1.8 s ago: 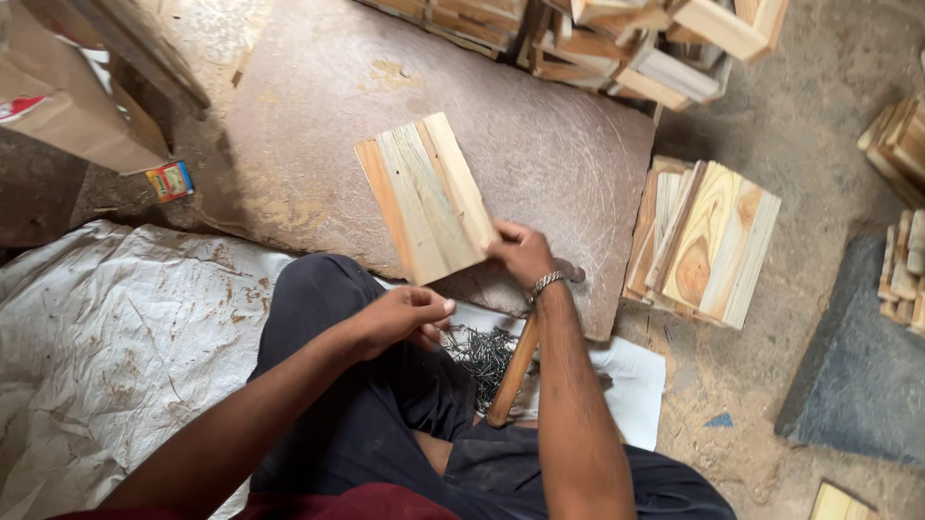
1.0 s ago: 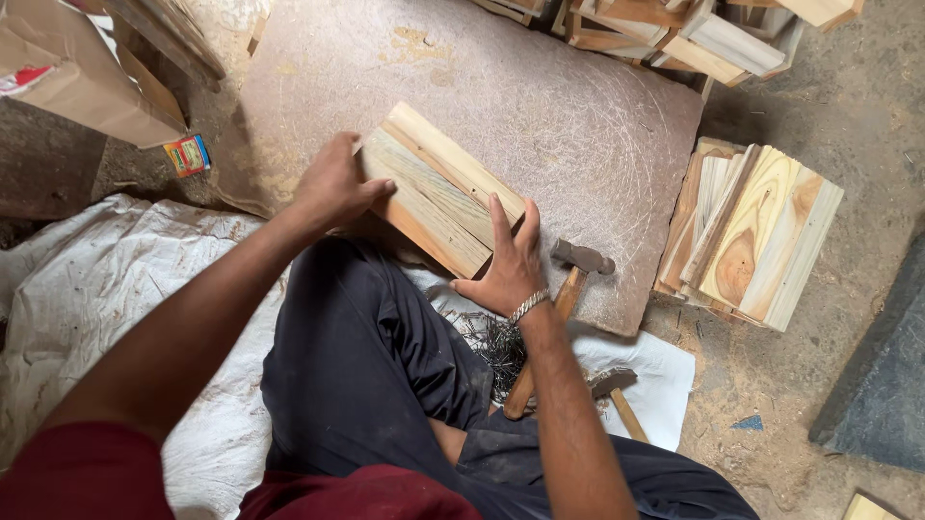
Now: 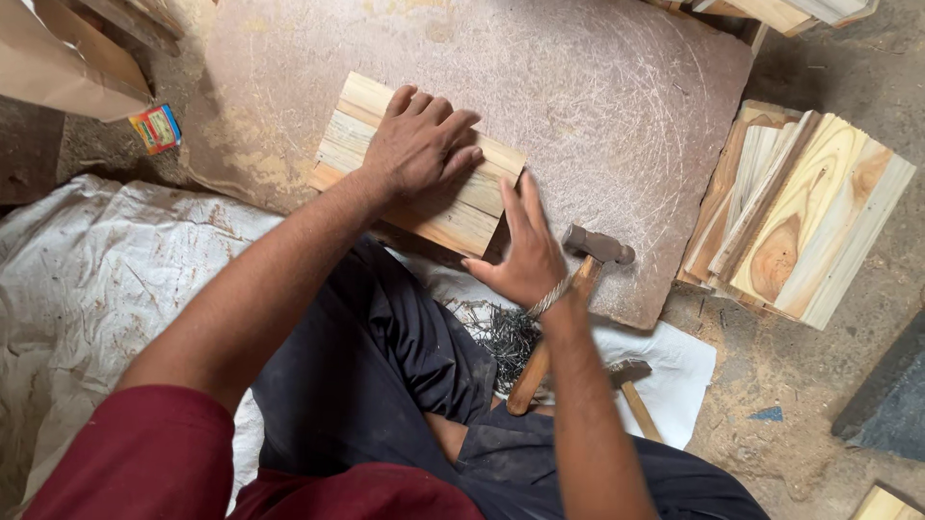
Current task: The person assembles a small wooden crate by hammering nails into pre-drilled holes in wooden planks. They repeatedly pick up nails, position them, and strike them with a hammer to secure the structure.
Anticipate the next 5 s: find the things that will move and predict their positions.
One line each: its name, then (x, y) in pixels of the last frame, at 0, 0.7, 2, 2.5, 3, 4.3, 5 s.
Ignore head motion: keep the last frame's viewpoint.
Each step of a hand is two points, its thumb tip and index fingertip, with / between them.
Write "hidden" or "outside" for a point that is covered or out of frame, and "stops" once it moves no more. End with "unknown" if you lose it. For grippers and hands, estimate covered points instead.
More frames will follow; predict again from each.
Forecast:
ball-peen hammer with wooden handle: (572, 296) (572, 296) (572, 296) (572, 299) (505, 281) (527, 282) (527, 282)
left hand: (480, 153)/(472, 116) (500, 146)/(483, 124) (502, 145)/(481, 132) (502, 139)/(481, 134) (494, 133)/(471, 131) (490, 125)/(482, 108) (475, 328)/(478, 321)
right hand: (467, 270)/(510, 178) (465, 252)/(498, 217) (479, 250)/(502, 221) (544, 296)/(580, 288) (487, 297)/(488, 302) (481, 192)/(508, 148) (477, 200)/(508, 161)

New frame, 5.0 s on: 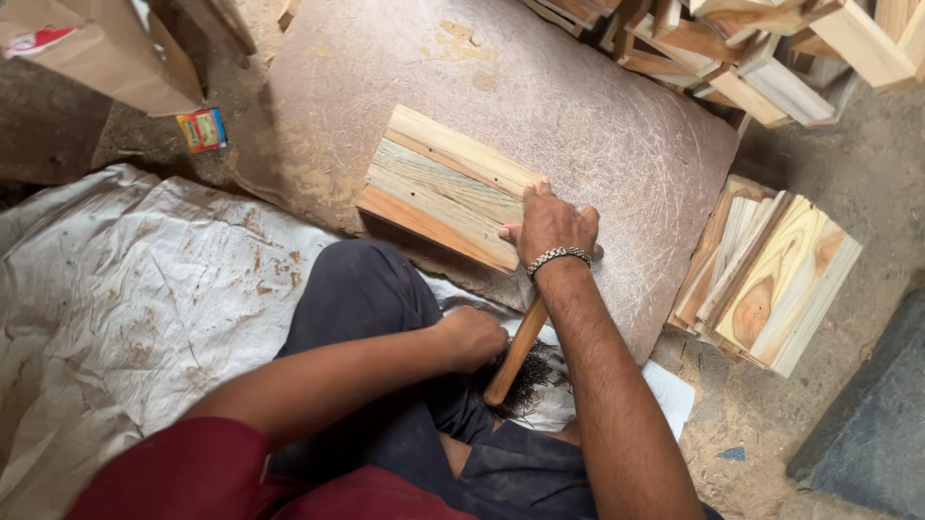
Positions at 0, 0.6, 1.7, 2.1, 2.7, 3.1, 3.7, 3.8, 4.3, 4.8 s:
ball-peen hammer with wooden handle: (535, 318) (535, 318) (535, 318) (535, 318) (535, 318) (538, 304) (570, 290) (576, 277) (571, 227) (582, 227)
left hand: (477, 354)/(479, 348) (480, 350)/(483, 343) (511, 179)/(512, 176) (522, 183)/(527, 169) (518, 176)/(530, 164) (521, 172)/(525, 167) (527, 180)/(533, 168) (528, 176)/(540, 153) (529, 176)/(531, 104) (520, 175)/(521, 98)
right hand: (499, 236)/(529, 205) (500, 236)/(532, 199) (499, 240)/(526, 207) (526, 205)/(543, 182) (547, 196)/(560, 178) (522, 338)/(520, 330) (546, 342)/(575, 318) (552, 333)/(593, 305) (554, 294)/(579, 260) (567, 292)/(595, 257)

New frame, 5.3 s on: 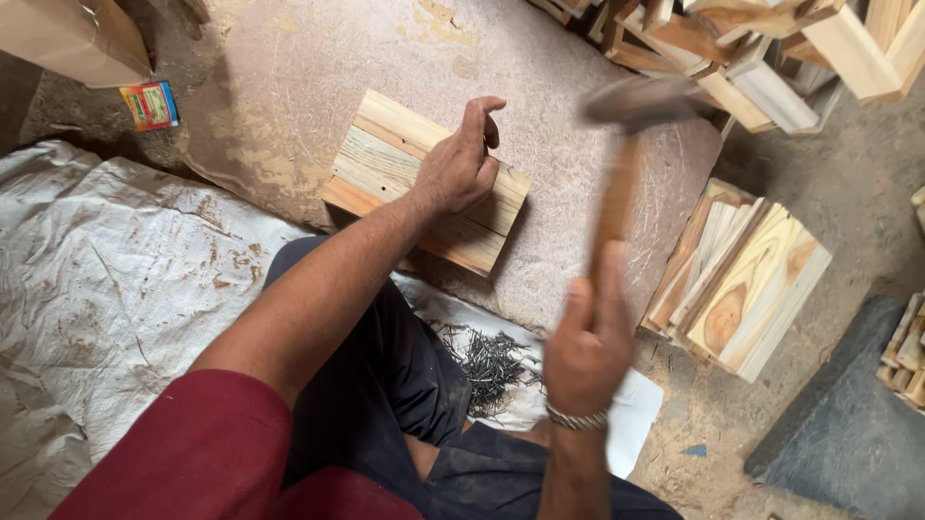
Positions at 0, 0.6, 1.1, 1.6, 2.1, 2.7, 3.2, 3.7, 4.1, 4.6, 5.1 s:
ball-peen hammer with wooden handle: (616, 202) (818, 264) (628, 220) (566, 293) (532, 299) (531, 288) (527, 291) (520, 293) (519, 297) (528, 305) (568, 254)
small dark nail: hidden hidden hidden hidden hidden hidden hidden (480, 237) (489, 220) (499, 199) (508, 180)
left hand: (485, 158)/(497, 100) (486, 149)/(492, 107) (484, 148)/(491, 116) (504, 168)/(520, 133) (504, 225)/(512, 211) (466, 365)/(464, 360) (468, 347)/(459, 342) (478, 222)/(488, 217) (498, 169)/(497, 172) (508, 179)/(512, 174) (513, 186)/(526, 163)
right hand: (579, 285)/(612, 253) (646, 324)/(711, 332) (564, 286)/(606, 268) (535, 345)/(572, 317) (517, 340)/(532, 316) (523, 332)/(537, 312) (520, 337)/(536, 318) (515, 340)/(534, 322) (515, 341)/(533, 325) (528, 346)/(541, 315) (546, 318)/(590, 285)

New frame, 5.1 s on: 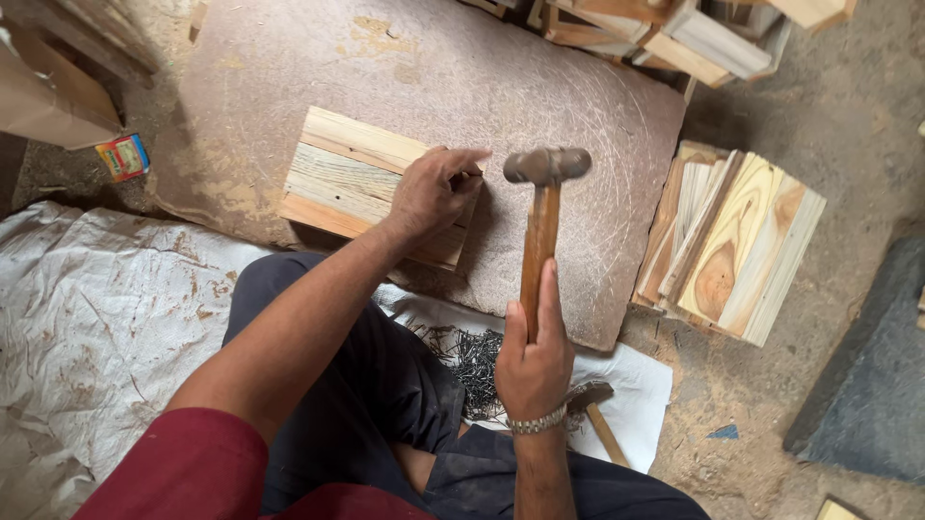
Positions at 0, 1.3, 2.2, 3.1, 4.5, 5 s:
ball-peen hammer with wooden handle: (541, 240) (570, 190) (527, 226) (543, 309) (545, 316) (536, 254)
left hand: (477, 182)/(486, 156) (458, 170)/(456, 114) (462, 165)/(455, 126) (469, 377)/(469, 361) (470, 183)/(478, 178) (477, 194)/(480, 139)
right hand: (516, 305)/(555, 264) (556, 271)/(575, 224) (507, 288)/(534, 245) (523, 338)/(554, 313) (525, 347)/(554, 321) (511, 318)/(548, 278)

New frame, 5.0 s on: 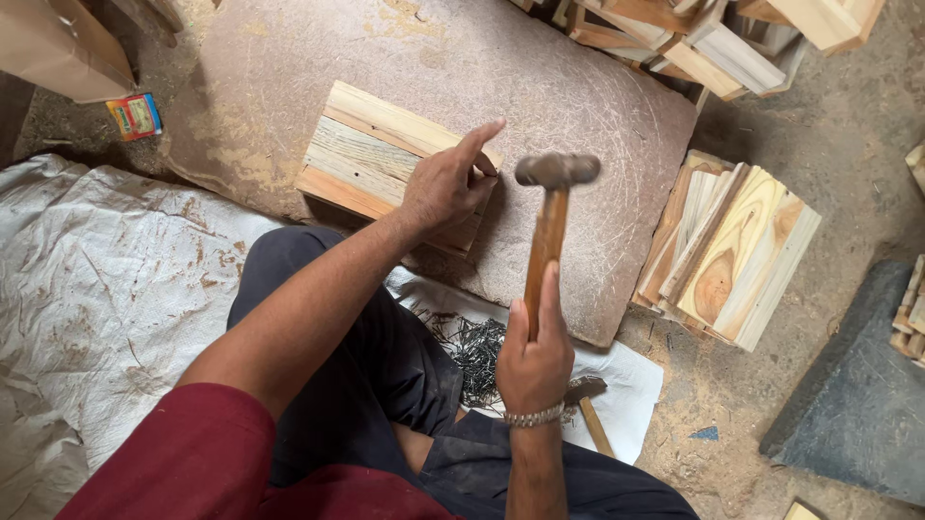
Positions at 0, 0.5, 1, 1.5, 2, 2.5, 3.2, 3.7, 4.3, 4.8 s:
small wooden crate: (397, 168) (399, 169) (401, 168) (402, 169) (403, 169) (401, 166) (388, 164) (387, 163) (386, 160) (384, 155)
ball-peen hammer with wooden handle: (546, 246) (550, 225) (625, 219) (830, 229) (832, 265) (519, 300) (493, 256) (530, 301) (487, 291) (463, 299)
left hand: (489, 183)/(499, 130) (494, 184)/(487, 104) (472, 167)/(475, 104) (476, 161)/(477, 113) (474, 163)/(472, 121) (476, 160)/(473, 120) (427, 248)/(460, 143) (410, 254)/(459, 142) (413, 252)/(469, 144) (418, 257)/(475, 149)
right hand: (517, 306)/(556, 270) (524, 284)/(561, 244) (562, 290)/(611, 258) (645, 297)/(737, 280) (624, 322)/(679, 311) (493, 345)/(533, 312) (472, 290)/(504, 258) (507, 328)/(542, 304) (466, 327)/(500, 297) (434, 338)/(466, 306)

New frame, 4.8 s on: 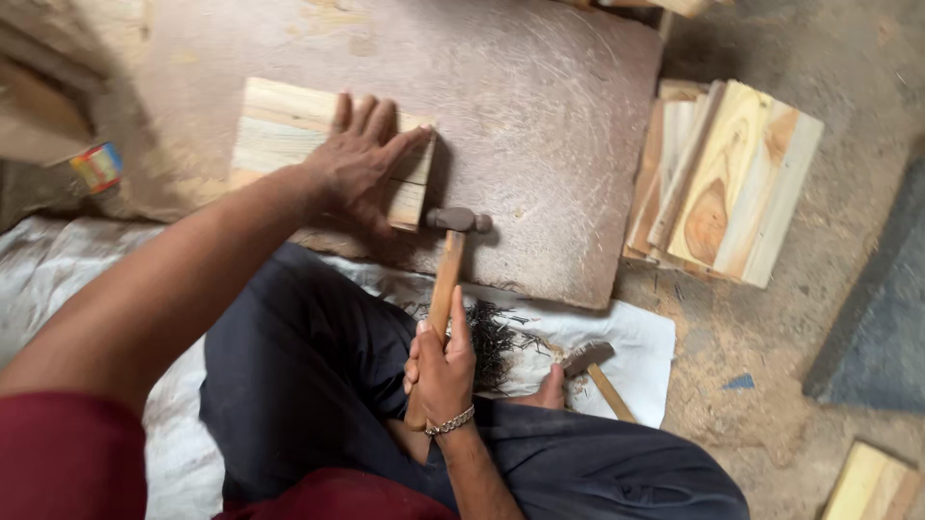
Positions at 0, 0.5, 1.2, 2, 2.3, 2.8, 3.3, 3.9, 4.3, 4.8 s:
small wooden crate: (332, 155) (332, 154) (360, 157) (383, 157) (375, 146) (420, 117) (421, 98) (422, 92) (425, 84) (411, 75)
ball-peen hammer with wooden handle: (445, 285) (535, 297) (510, 297) (534, 286) (485, 273) (491, 300) (439, 201) (473, 175) (519, 96) (457, 202)
left hand: (390, 251)/(427, 129) (389, 246)/(431, 127) (432, 238)/(454, 114) (357, 189)/(330, 172) (329, 162)/(289, 151) (386, 154)/(340, 39) (404, 133)/(381, 93) (409, 130)/(387, 89) (404, 127)/(381, 91) (401, 125)/(373, 83)
right hand: (420, 329)/(451, 291) (497, 324)/(544, 301) (487, 328)/(523, 296) (516, 309)/(533, 282) (470, 303)/(487, 270) (471, 339)/(498, 300) (444, 291)/(462, 218) (479, 264)/(507, 199) (503, 249)/(561, 145) (463, 294)/(487, 227)

